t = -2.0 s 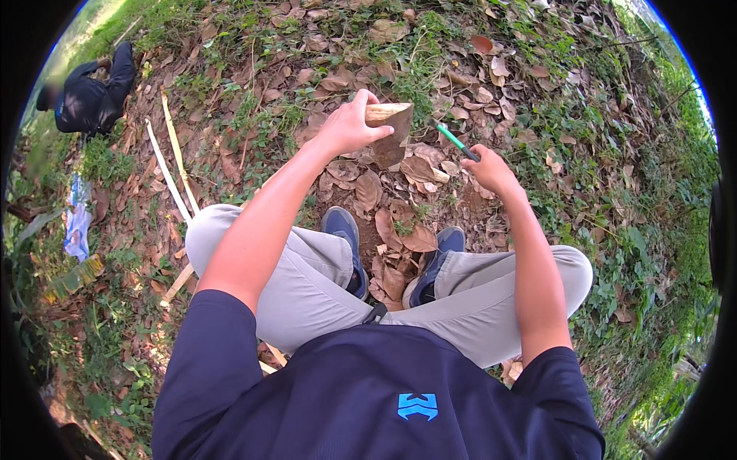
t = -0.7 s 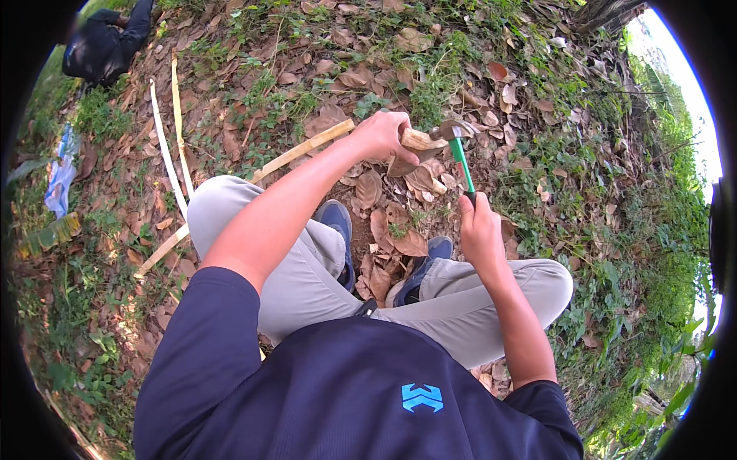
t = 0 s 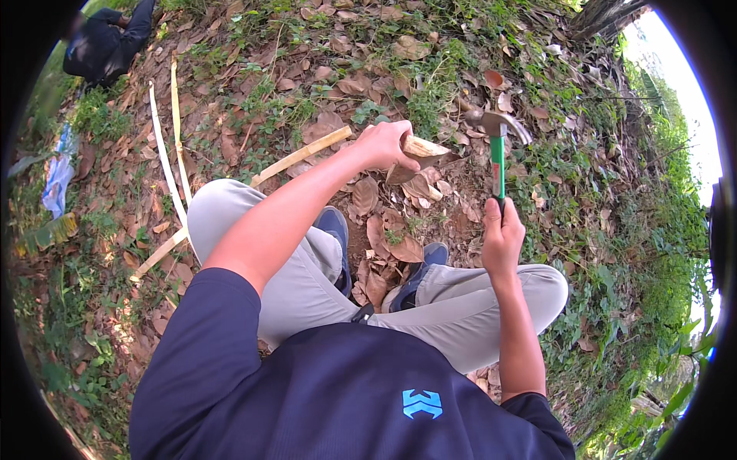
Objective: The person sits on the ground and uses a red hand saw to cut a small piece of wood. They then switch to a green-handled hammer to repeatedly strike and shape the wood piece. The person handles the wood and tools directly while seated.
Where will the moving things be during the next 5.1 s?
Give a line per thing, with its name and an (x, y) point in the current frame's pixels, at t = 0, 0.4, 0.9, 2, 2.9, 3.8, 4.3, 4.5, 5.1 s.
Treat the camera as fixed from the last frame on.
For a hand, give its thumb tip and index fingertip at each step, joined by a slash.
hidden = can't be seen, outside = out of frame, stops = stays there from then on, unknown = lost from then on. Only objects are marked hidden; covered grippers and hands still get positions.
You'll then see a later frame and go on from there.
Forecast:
green-handled claw hammer: (499, 168) (493, 168) (478, 188) (458, 200) (449, 121) (308, 167) (217, 55) (144, 28) hidden
piece of wood plank: (417, 158) (372, 156) (355, 159) (380, 167) hidden (416, 201) (415, 200) (413, 197) (403, 193)
left hand: (414, 169)/(403, 142) (340, 149)/(355, 129) (302, 149)/(326, 138) (350, 163)/(365, 151) (406, 199)/(413, 187) (442, 244)/(445, 237) (445, 240)/(447, 232) (447, 233)/(449, 224) (441, 212)/(449, 199)
right hand: (491, 200)/(489, 214) (488, 169)/(481, 181) (468, 181)/(474, 187) (453, 197)/(453, 199) (447, 139)/(442, 127) (314, 150)/(315, 140) (217, 50)/(233, 32) (172, 42)/(192, 0) (363, 112)/(353, 91)

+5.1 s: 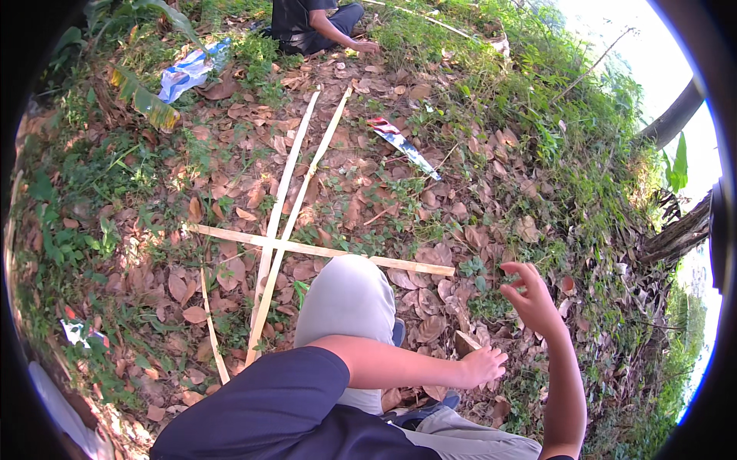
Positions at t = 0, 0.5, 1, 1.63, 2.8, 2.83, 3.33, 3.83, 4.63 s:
piece of wood plank: (466, 346) (476, 345) (488, 343) (504, 319) (500, 323) (500, 323) (495, 318) (493, 319) (495, 348)
red-handled hand saw: (402, 145) (402, 145) (402, 145) (406, 147) (386, 160) (386, 160) (373, 154) (375, 148) (384, 186)
left hand: (484, 375)/(495, 368) (496, 340)/(512, 315) (480, 214)/(486, 198) (418, 155)/(425, 155) (395, 155)/(401, 152) (392, 153)/(398, 149) (379, 168)/(373, 180) (387, 163)/(386, 172) (375, 160)/(365, 164)
right hand: (503, 289)/(504, 267) (489, 353)/(506, 324) (481, 353)/(494, 328) (480, 360)/(493, 334) (482, 366)/(490, 339) (483, 366)/(491, 340) (487, 366)/(494, 338) (485, 363)/(491, 338) (488, 353)/(497, 331)

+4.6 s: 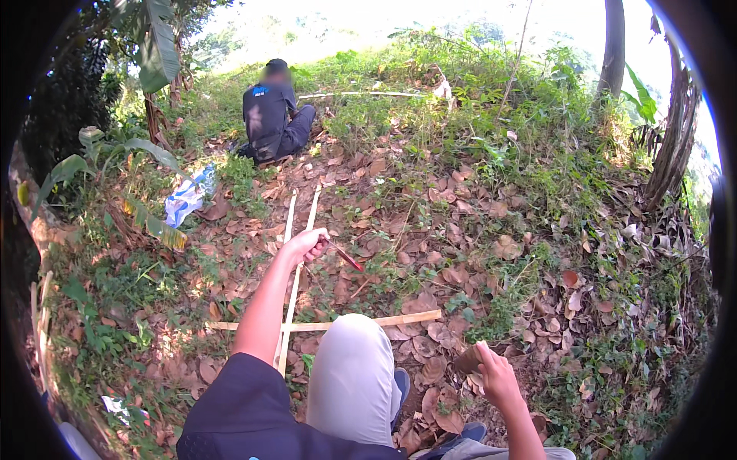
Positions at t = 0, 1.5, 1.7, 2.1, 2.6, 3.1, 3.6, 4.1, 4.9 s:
piece of wood plank: (469, 360) (452, 366) (450, 367) (446, 367) (446, 367) (446, 367) (452, 368) (456, 366) (469, 340)
red-handled hand saw: (344, 255) (451, 273) (460, 275) (497, 297) (507, 363) (586, 303) (573, 355) (562, 353) (538, 373)
left hand: (329, 237)/(321, 243) (444, 257)/(436, 269) (457, 263)/(449, 273) (493, 294)/(483, 302) (498, 334)/(491, 341) (496, 319)/(476, 324) (437, 385)/(429, 363) (436, 381)/(455, 350) (469, 308)/(463, 305)
right hand: (480, 369)/(480, 346) (425, 382)/(432, 352) (457, 368)/(457, 349) (556, 343)/(550, 344) (547, 355)/(523, 364) (623, 334)/(618, 340) (584, 361)/(594, 348) (573, 360)/(580, 347) (529, 391)/(533, 388)

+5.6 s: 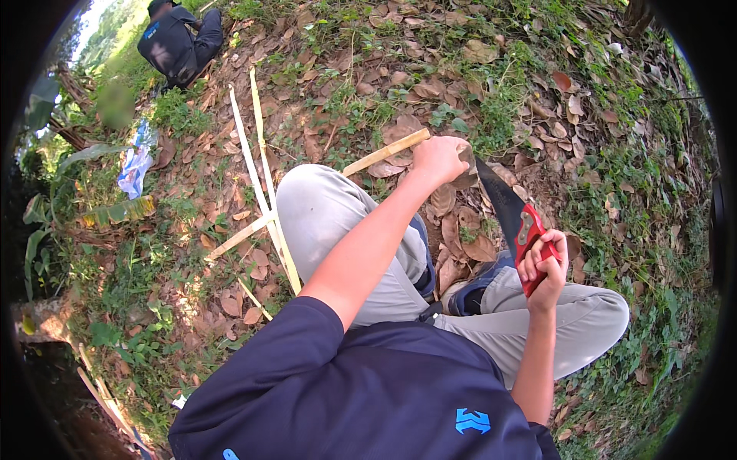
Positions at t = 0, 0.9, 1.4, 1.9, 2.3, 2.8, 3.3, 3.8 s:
piece of wood plank: (464, 168) hidden hidden hidden hidden hidden (457, 183) (462, 182)
red-handled hand saw: (512, 219) (385, 242) (366, 246) (378, 232) (466, 104) (414, 76) (408, 66) (218, 8)
left hand: (467, 166)/(466, 147) (477, 171)/(471, 153) (477, 173)/(473, 157) (479, 174)/(478, 160) (475, 177)/(473, 168) (490, 194)/(493, 177) (507, 208)/(510, 189) (514, 202)/(515, 192)
right hand: (541, 258)/(546, 237) (486, 279)/(488, 235) (472, 208)/(484, 218) (476, 205)/(485, 212) (544, 158)/(550, 179) (476, 100)/(469, 78) (382, 23)/(388, 17) (272, 26)/(246, 10)

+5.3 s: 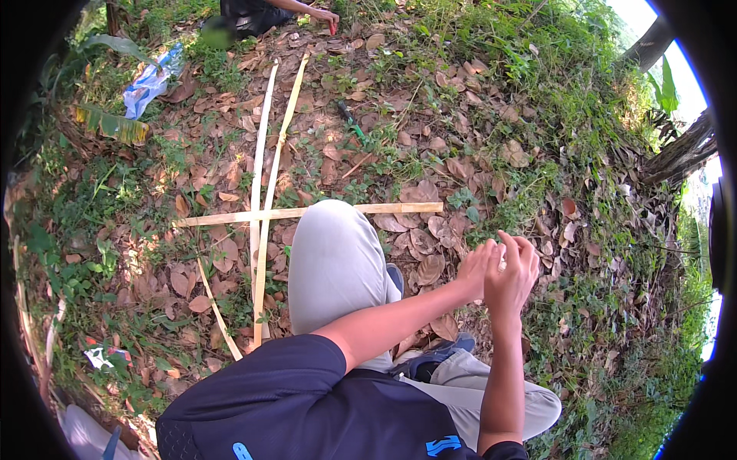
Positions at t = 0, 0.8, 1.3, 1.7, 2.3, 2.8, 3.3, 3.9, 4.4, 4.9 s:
green-handled claw hammer: (354, 124) (354, 124) (354, 124) (349, 125) (337, 127) (362, 96) (518, 235) (487, 266) (489, 262) (471, 283)
piece of wood plank: hidden (489, 266) (495, 288) (495, 286) (496, 290) (489, 287) (493, 280) (507, 267) stops
left hand: (499, 264)/(499, 252) (372, 124)/(367, 120) (354, 132)/(359, 132) (351, 138)/(357, 139) (341, 142)/(346, 133) (364, 94)/(362, 95) (528, 212)/(519, 217) (508, 268)/(495, 248) (508, 268)/(490, 243) (511, 259)/(483, 231)
right hand: (497, 251)/(505, 234) (519, 265)/(517, 257) (528, 310)/(524, 299) (531, 308)/(527, 296) (531, 312)/(526, 302) (508, 302)/(510, 291) (504, 278)/(522, 275) (482, 290)/(490, 285) (447, 281)/(451, 276) (450, 290)/(451, 290)

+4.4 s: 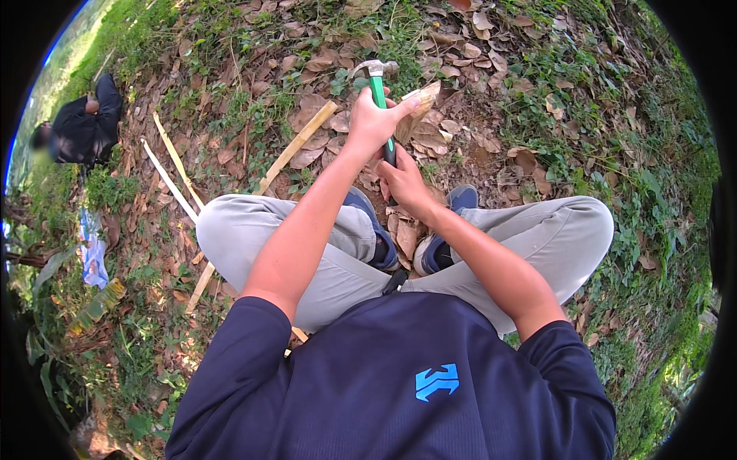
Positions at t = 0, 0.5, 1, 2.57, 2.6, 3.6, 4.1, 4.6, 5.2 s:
green-handled claw hammer: (382, 117) (390, 148) (483, 185) (468, 119) (469, 113) (644, 50) (574, 25) (543, 21) (546, 9)
piece of wood plank: (417, 109) (412, 104) (394, 100) (418, 93) (420, 92) (416, 89) (419, 92) (424, 101) (419, 92)
left hand: (417, 103)/(385, 95) (411, 93)/(365, 93) (395, 82)/(392, 71) (422, 113)/(407, 98) (422, 114)/(408, 98) (420, 112)/(402, 96) (420, 114)/(403, 98) (427, 121)/(407, 106) (419, 117)/(401, 98)
right hand: (374, 165)/(377, 156) (388, 169)/(393, 167) (510, 224)/(503, 211) (468, 140)/(479, 151) (473, 135)/(483, 147) (591, 73)/(574, 89) (563, 69)/(553, 88) (536, 77)/(536, 104) (542, 78)/(540, 94)

